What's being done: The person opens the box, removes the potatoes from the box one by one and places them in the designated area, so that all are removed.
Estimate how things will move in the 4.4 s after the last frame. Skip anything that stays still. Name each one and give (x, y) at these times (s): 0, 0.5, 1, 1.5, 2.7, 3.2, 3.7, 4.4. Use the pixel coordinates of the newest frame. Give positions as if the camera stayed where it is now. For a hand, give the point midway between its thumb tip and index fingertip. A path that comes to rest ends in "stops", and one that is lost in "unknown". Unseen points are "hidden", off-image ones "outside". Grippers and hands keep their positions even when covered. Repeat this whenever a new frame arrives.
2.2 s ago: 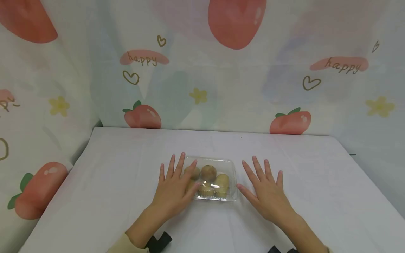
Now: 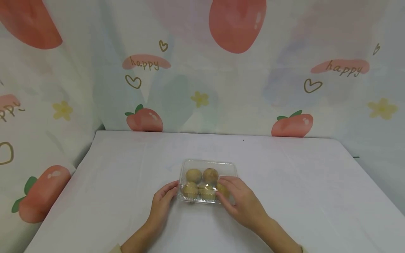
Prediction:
left hand: (185, 184) (185, 187) (185, 188) (186, 188) (187, 194) stops
right hand: (224, 187) (215, 188) (202, 191) (195, 191) (190, 195) stops

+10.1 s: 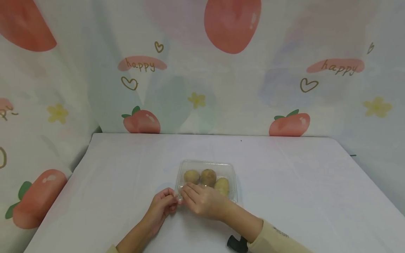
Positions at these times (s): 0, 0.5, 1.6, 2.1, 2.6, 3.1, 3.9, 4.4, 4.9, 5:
left hand: (184, 197) (184, 197) (185, 198) (199, 210) (226, 214) (237, 206) (233, 203) stops
right hand: (191, 193) (203, 196) (235, 199) (235, 199) (235, 199) (235, 200) (235, 200) (237, 199) stops

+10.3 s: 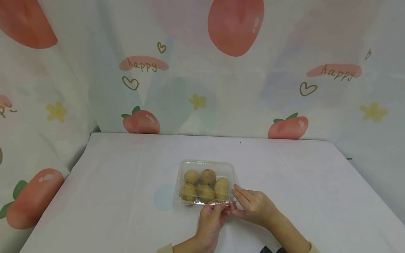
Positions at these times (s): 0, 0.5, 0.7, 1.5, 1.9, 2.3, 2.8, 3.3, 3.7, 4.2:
clear plastic clamshell box: (206, 182) (206, 182) (206, 182) (205, 180) (207, 176) (208, 169) stops
right hand: (240, 195) (240, 195) (241, 194) (245, 186) (246, 156) (242, 132) (235, 130) (234, 141) (234, 146) (236, 136)

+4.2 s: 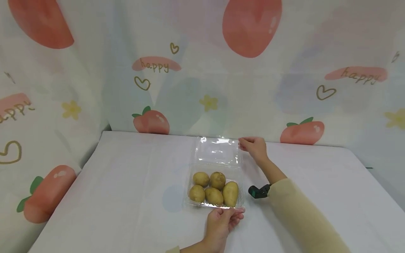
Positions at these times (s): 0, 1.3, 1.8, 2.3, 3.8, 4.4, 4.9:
left hand: (243, 208) (241, 209) (237, 231) (197, 175) (197, 181) stops
right hand: (247, 139) (235, 170) (234, 172) (231, 172) (225, 179) stops

